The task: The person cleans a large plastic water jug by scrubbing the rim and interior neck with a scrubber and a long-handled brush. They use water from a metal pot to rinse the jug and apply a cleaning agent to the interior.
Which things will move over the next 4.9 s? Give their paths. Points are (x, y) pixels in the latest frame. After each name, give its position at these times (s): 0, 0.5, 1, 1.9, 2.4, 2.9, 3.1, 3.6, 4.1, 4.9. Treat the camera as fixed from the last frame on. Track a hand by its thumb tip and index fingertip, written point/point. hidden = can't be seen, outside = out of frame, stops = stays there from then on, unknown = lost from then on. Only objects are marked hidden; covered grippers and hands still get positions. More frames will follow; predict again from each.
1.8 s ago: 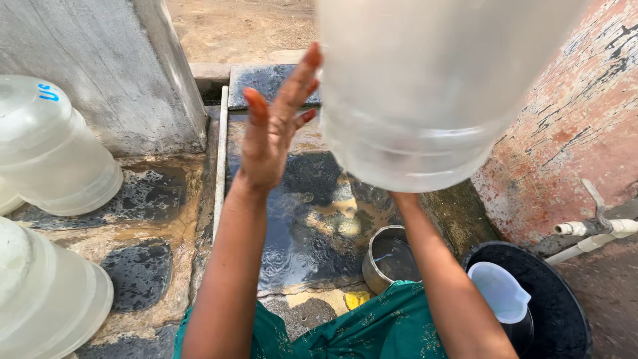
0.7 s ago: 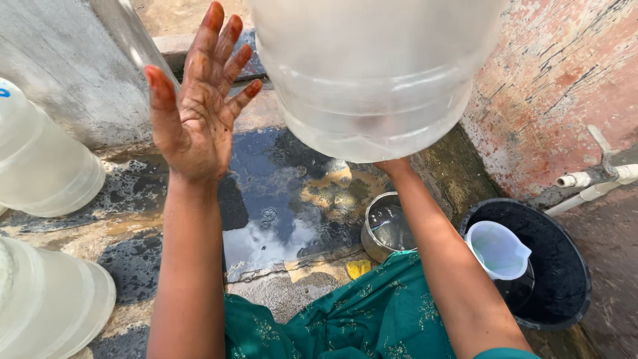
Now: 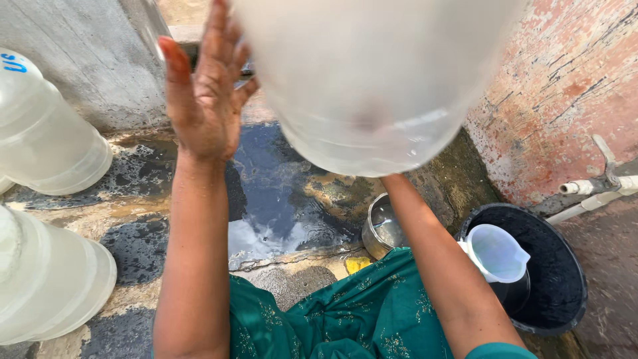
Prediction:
large translucent plastic water jug: (371, 70) (374, 66) (338, 52) (276, 54) (376, 54) (272, 47) (370, 54) (332, 50) (382, 43) (271, 50)
left hand: (160, 69)/(205, 14) (142, 54)/(177, 4) (153, 45)/outside (111, 62)/(131, 9) (157, 55)/(184, 15) (158, 58)/(167, 15) (236, 53)/(228, 1) (164, 54)/(166, 12) (104, 66)/outside (93, 68)/(108, 6)
right hand: (340, 130)/(357, 109) (330, 144)/(345, 116) (322, 145)/(339, 119) (308, 161)/(321, 125) (336, 142)/(350, 112) (332, 151)/(346, 123) (335, 137)/(352, 111) (326, 156)/(340, 126) (327, 148)/(344, 120) (320, 163)/(331, 131)

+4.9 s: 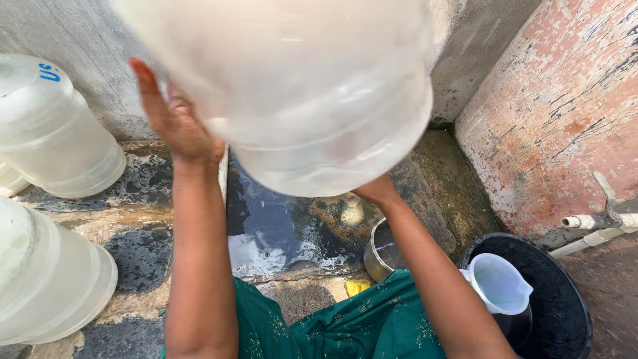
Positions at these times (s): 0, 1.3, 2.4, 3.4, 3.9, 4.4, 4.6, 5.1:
large translucent plastic water jug: (294, 75) (371, 87) (270, 74) (279, 89) (430, 68) (400, 60) (375, 42) (322, 55)
left hand: (138, 87)/(156, 34) (193, 74)/(218, 23) (151, 90)/(160, 58) (161, 90)/(184, 53) (297, 134)/(338, 135) (312, 137)/(351, 139) (306, 137)/(345, 138) (312, 141)/(350, 141)
right hand: (332, 182)/(345, 151) (329, 163)/(342, 144) (328, 179)/(338, 152) (328, 177)/(337, 150) (325, 153)/(341, 125) (318, 158)/(336, 133) (327, 146)/(346, 123) (303, 167)/(319, 141)

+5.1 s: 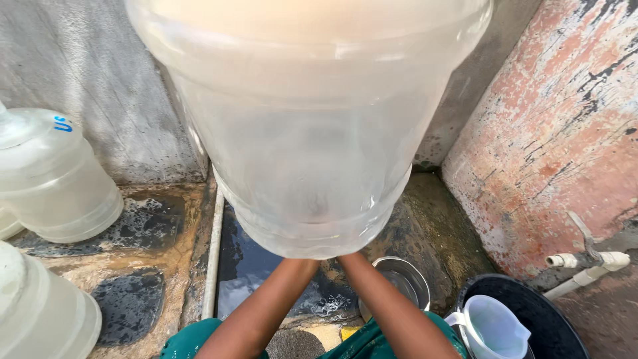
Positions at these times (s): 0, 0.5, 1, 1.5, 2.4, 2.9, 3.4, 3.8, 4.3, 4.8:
large translucent plastic water jug: (311, 110) (330, 95) (367, 95) (501, 312) outside outside hidden hidden hidden hidden
left hand: (305, 187)/(341, 185) (309, 189)/(345, 187) (333, 188)/(371, 179) (408, 234)/(423, 207) (428, 285)/(421, 270) (369, 303)/(359, 296) (225, 336)/(215, 340) outside outside unknown
right hand: (296, 213)/(311, 187) (313, 193)/(328, 170) (361, 207)/(376, 181) (356, 223)/(377, 198) unknown

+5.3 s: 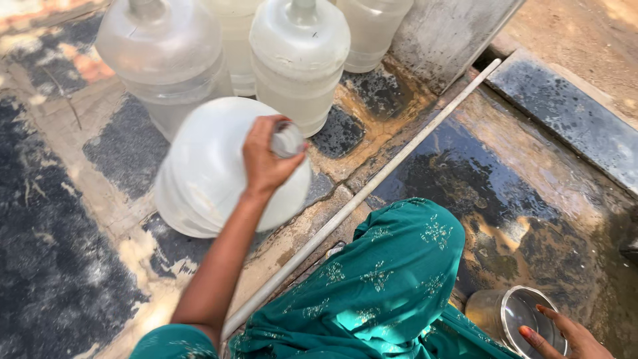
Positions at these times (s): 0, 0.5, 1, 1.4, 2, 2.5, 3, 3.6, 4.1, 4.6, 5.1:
large whitish plastic water jug: (227, 170) (514, 206) (551, 235) (524, 234) (513, 193) (554, 197) (576, 224) (582, 247) (579, 258) (573, 270) (576, 272)
left hand: (307, 145)/(289, 121) (542, 183)/(538, 154) (620, 215)/(627, 191) (609, 198)/(625, 189) (591, 179)/(585, 151) (614, 216)/(626, 182) (589, 249)/(636, 239) (613, 261)/outside outside outside outside
right hand: (524, 331)/(545, 312) outside outside (535, 329)/(535, 335) (509, 330)/(511, 346) (513, 329)/(508, 352) (502, 330)/(492, 331) (521, 326)/(497, 326) outside/(563, 358) outside outside

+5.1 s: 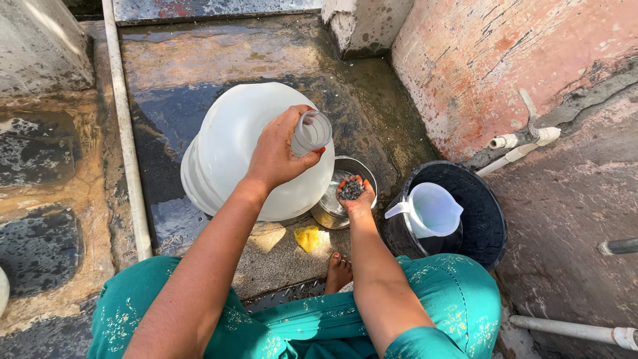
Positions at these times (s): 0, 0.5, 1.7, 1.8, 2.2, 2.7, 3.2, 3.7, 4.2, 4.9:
large whitish plastic water jug: (254, 155) (247, 163) (238, 172) (236, 171) (234, 173) (237, 171) (237, 172) (233, 156) (228, 129) (229, 137)
handful of dark scrubbing gravel: (351, 188) (378, 161) (381, 130) (382, 133) (385, 136) (385, 128) (392, 131) hidden hidden hidden
left hand: (321, 152)/(311, 115) (332, 156)/(323, 116) (345, 169)/(344, 132) (345, 170)/(344, 132) (346, 171)/(343, 131) (349, 170)/(344, 133) (345, 166)/(340, 130) (302, 145)/(289, 109) (270, 122)/(250, 88) (279, 123)/(257, 89)
right hand: (367, 180)/(359, 176) (395, 150)/(392, 148) (414, 107)/(394, 113) (411, 110)/(394, 113) (410, 123)/(391, 114) (419, 110)/(389, 107) (421, 114)/(406, 110) (336, 186)/(337, 186) (305, 196)/(317, 185) (337, 175)/(328, 179)

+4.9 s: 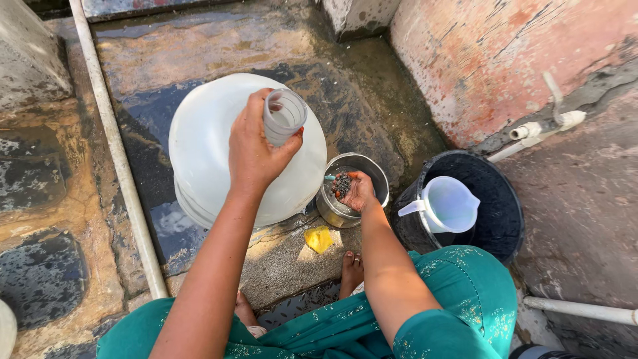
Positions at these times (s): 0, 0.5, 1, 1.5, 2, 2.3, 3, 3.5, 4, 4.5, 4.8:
large whitish plastic water jug: (244, 152) (252, 177) (264, 191) (264, 195) (261, 193) (258, 193) (259, 197) (236, 186) (217, 182) (220, 205) (233, 217)
handful of dark scrubbing gravel: (342, 184) (366, 184) (420, 139) (409, 143) (412, 153) (417, 147) (416, 141) hidden hidden hidden hidden
blue and purple toothbrush: (330, 177) (330, 177) (330, 177) (330, 177) (330, 177) (330, 177) (330, 177) (330, 177) (348, 174) (366, 118) (307, 112)
left hand: (298, 132)/(273, 96) (322, 158)/(306, 122) (371, 182)/(366, 142) (373, 186)/(371, 148) (375, 188)/(373, 150) (375, 188)/(373, 148) (367, 189)/(364, 150) (290, 173)/(268, 129) (251, 162)/(230, 123) (267, 164)/(239, 136) (284, 189)/(253, 158)
right hand: (349, 171)/(340, 176) (376, 174)/(374, 169) (447, 122)/(438, 117) (448, 120)/(422, 119) (465, 132)/(420, 134) (470, 134)/(418, 130) (445, 119)/(428, 127) (334, 196)/(338, 182) (348, 172)/(355, 166) (377, 109)/(386, 103) (325, 100)/(334, 85)

